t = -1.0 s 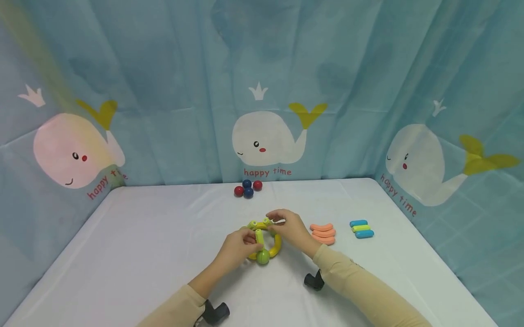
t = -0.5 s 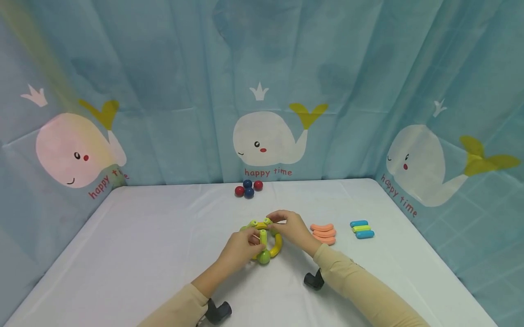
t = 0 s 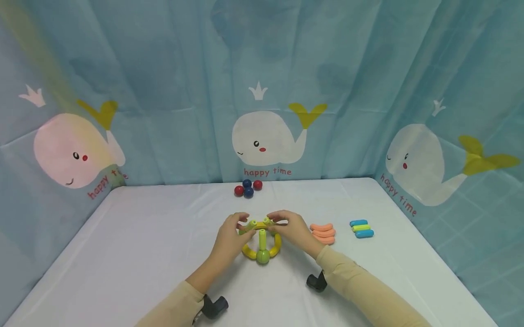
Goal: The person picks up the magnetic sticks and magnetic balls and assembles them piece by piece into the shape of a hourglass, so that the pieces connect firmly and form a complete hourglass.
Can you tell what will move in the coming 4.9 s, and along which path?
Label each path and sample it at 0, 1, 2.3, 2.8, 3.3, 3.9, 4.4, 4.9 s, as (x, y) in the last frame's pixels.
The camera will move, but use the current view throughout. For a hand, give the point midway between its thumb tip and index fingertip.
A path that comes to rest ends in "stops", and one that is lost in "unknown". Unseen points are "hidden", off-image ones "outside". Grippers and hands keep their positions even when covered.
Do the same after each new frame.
left hand: (249, 229) (250, 231) (251, 231) (250, 232) (250, 232) (239, 234) (232, 234) (229, 189)
right hand: (262, 224) (256, 228) (256, 231) (256, 232) (258, 231) (271, 233) (268, 229) (271, 238)

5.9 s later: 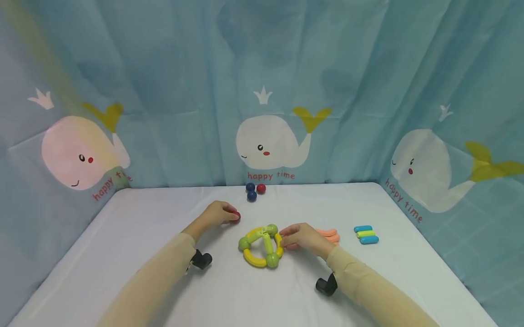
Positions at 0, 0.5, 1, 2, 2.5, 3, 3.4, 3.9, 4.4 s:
red magnetic ball: (237, 216) (256, 217) (264, 225) stops
left hand: (232, 216) (251, 216) (261, 226) (242, 236) (240, 242) stops
right hand: (275, 242) (273, 239) (273, 240) (273, 238) (273, 238) (302, 219) (319, 217) (332, 214) (351, 214)

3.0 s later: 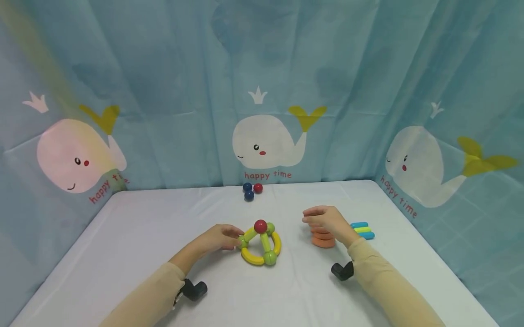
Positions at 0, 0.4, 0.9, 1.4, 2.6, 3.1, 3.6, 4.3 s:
blue magnetic stick: (359, 224) (359, 224) (359, 224) (359, 224) (356, 225) (351, 223) (335, 202) (281, 208)
right hand: (299, 217) (315, 215) (329, 212) (347, 211) (356, 223) (352, 224) (332, 205) (277, 210)

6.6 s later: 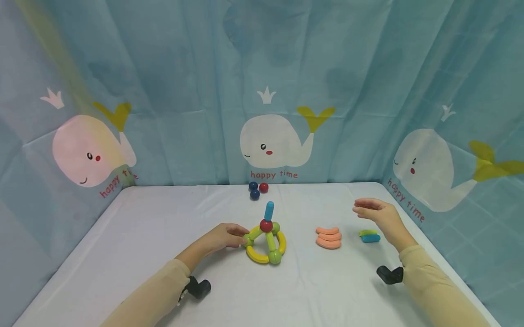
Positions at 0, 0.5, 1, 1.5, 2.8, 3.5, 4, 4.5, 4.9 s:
lime green magnetic stick: (368, 233) (368, 233) (368, 233) (366, 231) (323, 209) (291, 215) (279, 217) (275, 218) (274, 219)
right hand: (352, 206) (370, 218) (370, 226) (367, 228) (321, 212) (287, 218) (275, 221) (268, 223) (267, 225)

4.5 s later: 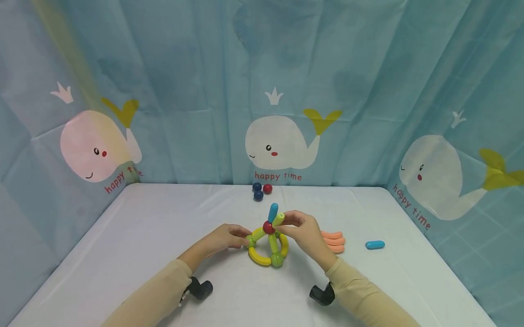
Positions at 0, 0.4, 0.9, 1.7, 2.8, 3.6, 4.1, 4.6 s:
left hand: (245, 241) (245, 241) (246, 241) (244, 248) (241, 208) (253, 194) (255, 197) (248, 188)

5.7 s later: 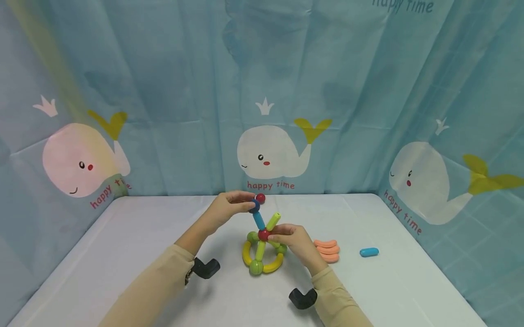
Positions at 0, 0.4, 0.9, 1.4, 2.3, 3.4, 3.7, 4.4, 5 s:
red magnetic ball: (260, 198) (260, 198) (260, 198) (260, 198) (260, 198) (260, 200) (262, 202) (280, 202) (281, 213)
left hand: (250, 204) (254, 204) (254, 212) (258, 225) (257, 227) stops
right hand: (262, 234) (262, 234) (262, 234) (262, 234) (271, 194) (254, 199) (257, 201) (276, 202) (278, 212)

